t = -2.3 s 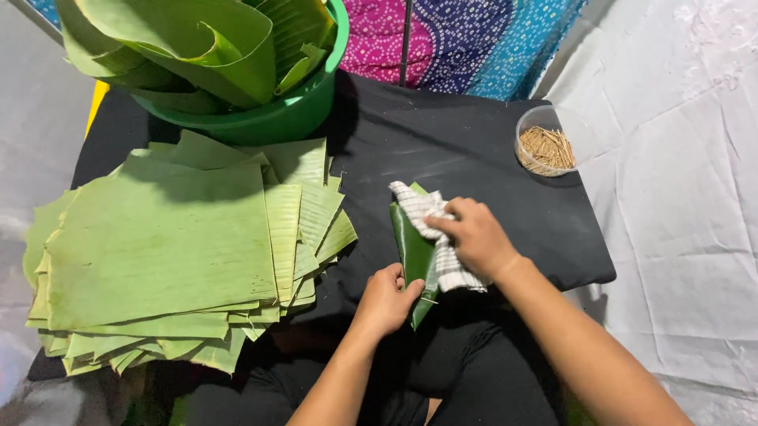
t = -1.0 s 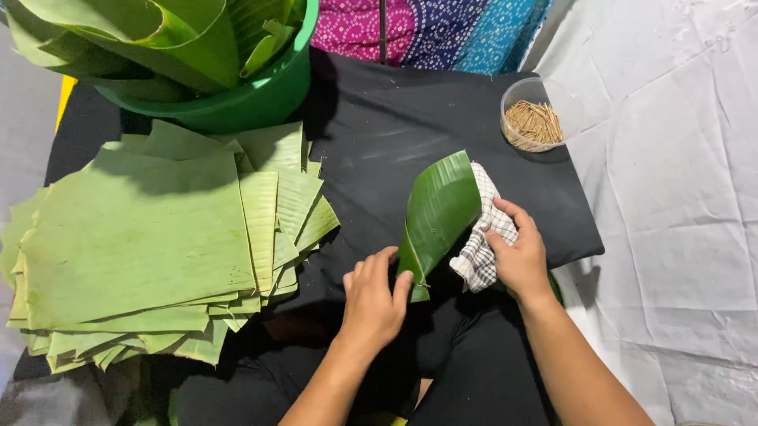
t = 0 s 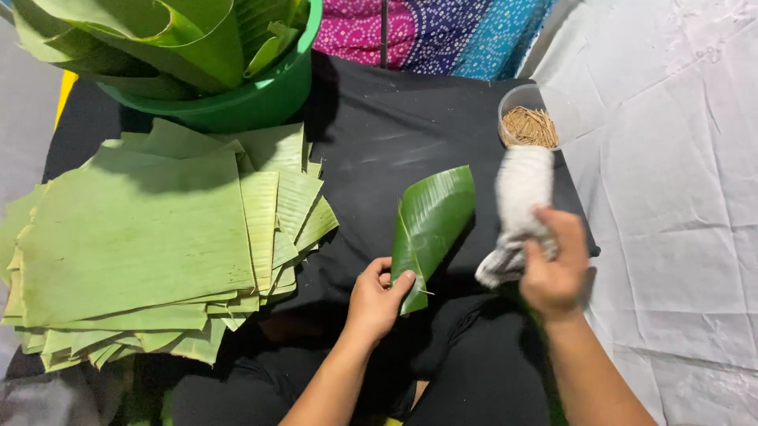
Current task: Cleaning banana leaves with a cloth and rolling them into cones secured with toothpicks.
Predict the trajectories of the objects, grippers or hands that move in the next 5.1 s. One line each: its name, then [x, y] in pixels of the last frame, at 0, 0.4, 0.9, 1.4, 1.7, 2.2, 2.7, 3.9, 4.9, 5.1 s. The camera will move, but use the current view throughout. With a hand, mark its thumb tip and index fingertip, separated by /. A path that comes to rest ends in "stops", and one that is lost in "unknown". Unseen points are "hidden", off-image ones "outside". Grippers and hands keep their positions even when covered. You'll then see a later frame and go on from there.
white checkered cloth: [521, 213] [434, 224] [464, 209] [510, 195] [517, 189] stops
pinned banana leaf cone: [431, 231] [425, 255] [422, 249] [438, 240] [437, 235] [427, 223] [390, 264] [350, 195] outside outside
left hand: [409, 276]/[401, 266] [412, 284]/[404, 269] [409, 284]/[403, 269] [406, 285]/[401, 268] [404, 284]/[402, 268] [405, 298]/[400, 255] [393, 345]/[367, 289] [333, 261]/[313, 228] outside [136, 3]/outside
right hand: [525, 240]/[532, 209] [461, 250]/[429, 229] [473, 261]/[440, 228] [534, 210]/[515, 190] [523, 220]/[536, 191] [429, 274]/[434, 232] [409, 314]/[412, 267] [380, 237]/[379, 199] outside outside

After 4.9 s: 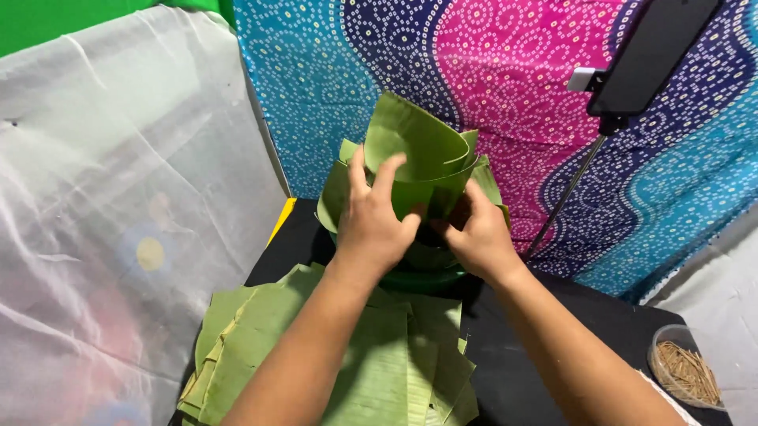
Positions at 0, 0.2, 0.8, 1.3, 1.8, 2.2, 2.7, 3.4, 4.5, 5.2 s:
white checkered cloth: [669, 402] [669, 402] [669, 402] [669, 402] [669, 402] [669, 402] [669, 402] [669, 402] outside [609, 409]
pinned banana leaf cone: [417, 160] [426, 171] [434, 203] [426, 210] stops
flat rectangular banana leaf: [349, 367] [349, 367] [349, 367] [349, 367] [349, 367] [326, 370] [321, 373] [445, 385] outside outside
left hand: [411, 216]/[401, 157] [418, 222]/[400, 197] [425, 241]/[391, 196] [351, 226]/[327, 218] [331, 238]/[317, 230] [280, 362]/[244, 343] [259, 374]/[223, 353] [342, 363]/[340, 361] [490, 418]/[477, 417] [483, 414]/[485, 392]
right hand: [427, 220]/[439, 190] [436, 222]/[476, 150] [442, 228]/[476, 175] [449, 244]/[490, 207] [459, 268]/[504, 227] [401, 407]/[412, 373] [399, 392]/[415, 352] [554, 388]/[545, 379] outside outside/[652, 417]

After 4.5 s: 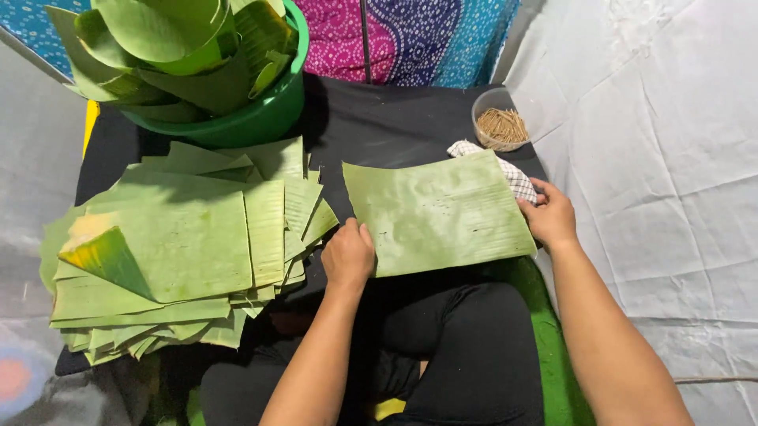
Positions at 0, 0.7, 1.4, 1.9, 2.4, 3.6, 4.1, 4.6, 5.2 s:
white checkered cloth: [512, 178] [424, 169] [359, 197] [465, 179] [425, 170] [382, 202] [493, 192] [416, 180] [465, 168]
flat rectangular banana leaf: [438, 215] [415, 221] [442, 211] [438, 218] [425, 216] [450, 212] [432, 212] [417, 212] [430, 213]
left hand: [363, 229]/[357, 234] [358, 228]/[356, 211] [363, 227]/[361, 225] stops
right hand: [521, 202]/[531, 183] [454, 183]/[449, 156] [363, 228]/[352, 200] [468, 194]/[459, 172] [444, 175]/[424, 157] [393, 223]/[385, 201] [504, 207]/[487, 192] [434, 192]/[412, 169] [476, 181]/[455, 161]

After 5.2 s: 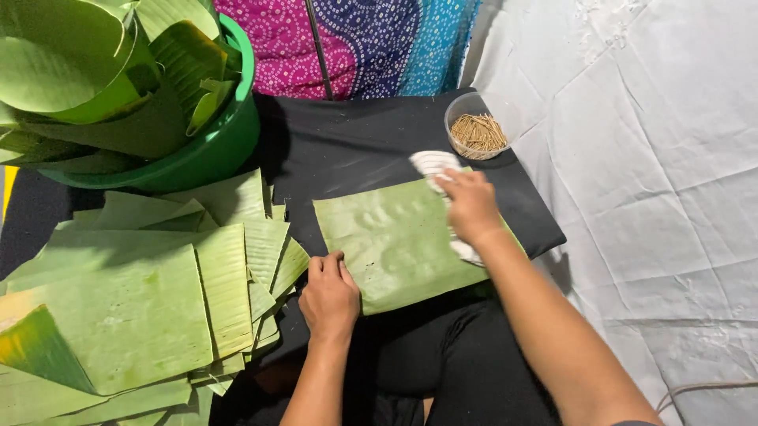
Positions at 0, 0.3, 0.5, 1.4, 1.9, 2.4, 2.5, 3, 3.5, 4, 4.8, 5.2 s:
white checkered cloth: [443, 189] [452, 201] [355, 263] [417, 232] [457, 223] [371, 220] [322, 227] [461, 190] [506, 199] stops
flat rectangular banana leaf: [412, 243] [414, 246] [426, 234] [401, 246] [419, 239] [447, 229] [425, 234] [409, 241] [417, 240] [408, 240] [424, 263] [419, 256]
left hand: [337, 266]/[340, 261] [338, 266]/[340, 261] [341, 267]/[338, 265] [339, 267]/[339, 262] [346, 265]/[343, 260] [344, 266]/[343, 261] [342, 268]/[342, 263] [346, 266]/[344, 260] [379, 309]/[359, 270] [344, 312]/[349, 295] [269, 211]/[280, 206] [333, 267]/[337, 251]
right hand: [456, 202]/[432, 183] [456, 208]/[431, 195] [373, 269]/[350, 253] [429, 236]/[404, 223] [461, 215]/[445, 206] [386, 206]/[368, 201] [343, 224]/[324, 221] [472, 197]/[454, 182] [476, 271]/[477, 223] [506, 261]/[497, 252] [554, 170]/[590, 129] [455, 175]/[459, 150]

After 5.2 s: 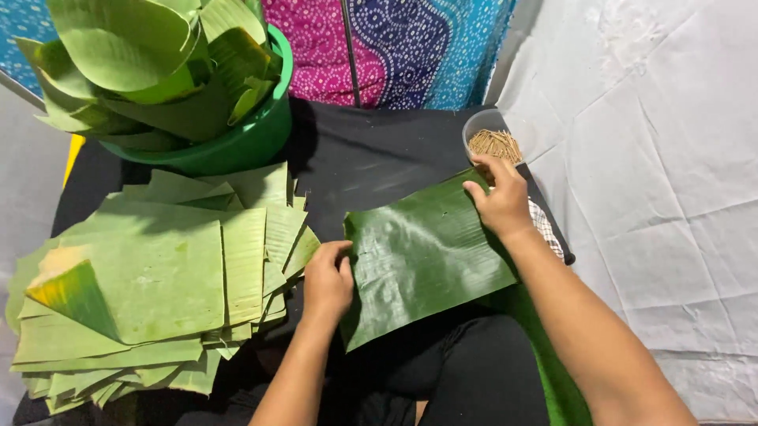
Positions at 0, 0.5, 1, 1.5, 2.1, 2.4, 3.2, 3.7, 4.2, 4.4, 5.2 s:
white checkered cloth: [545, 231] [519, 231] [388, 253] [456, 236] [406, 229] [352, 257] [391, 218] [434, 215] [446, 218] [350, 251] [452, 237]
flat rectangular banana leaf: [426, 258] [425, 256] [450, 224] [417, 251] [402, 255] [432, 242] [460, 233] [418, 256] [415, 261] [440, 245] [421, 254]
right hand: [468, 184]/[474, 160] [522, 222]/[520, 207] [414, 258]/[388, 230] [464, 236]/[459, 222] [425, 233]/[409, 211] [357, 256]/[344, 240] [411, 222]/[384, 203] [442, 214]/[422, 201] [451, 212]/[432, 192] [351, 260]/[341, 240] [466, 239]/[442, 230]

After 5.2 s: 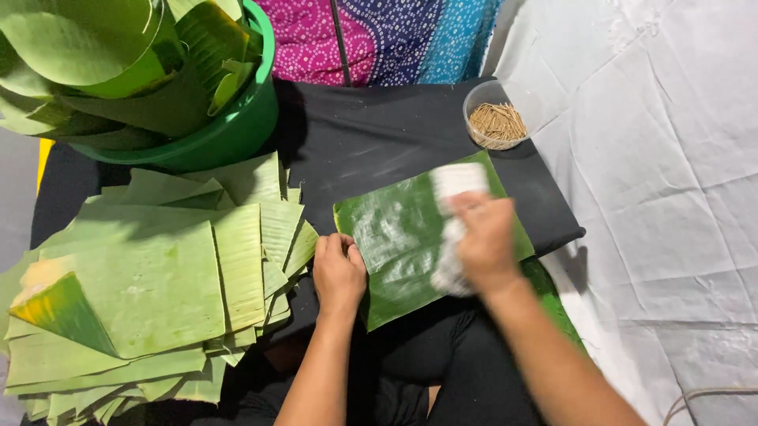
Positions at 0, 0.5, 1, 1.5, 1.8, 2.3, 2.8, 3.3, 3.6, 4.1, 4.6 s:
white checkered cloth: [455, 222] [455, 234] [426, 228] [463, 232] [492, 222] [334, 236] [507, 196] [522, 179] stops
flat rectangular banana leaf: [420, 239] [424, 233] [415, 240] [422, 234] [422, 233] [439, 227] [426, 235] [445, 231] [460, 246] [434, 224] [438, 248]
left hand: [352, 250]/[349, 247] [351, 249]/[350, 245] [352, 247]/[351, 245] [351, 246]/[351, 245] [353, 244]/[351, 243] [351, 247]/[347, 239] [351, 245]/[350, 240] [369, 254]/[382, 247] [401, 270]/[414, 273] [348, 280]/[355, 268] [369, 245]/[345, 222]
right hand: [468, 223]/[443, 215] [468, 243]/[449, 222] [451, 248]/[421, 233] [487, 245]/[467, 224] [522, 224]/[495, 207] [351, 236]/[336, 219] [529, 190]/[505, 177] [490, 211]/[492, 163] [498, 204]/[482, 178] [597, 216]/[571, 203] [549, 268]/[532, 252]

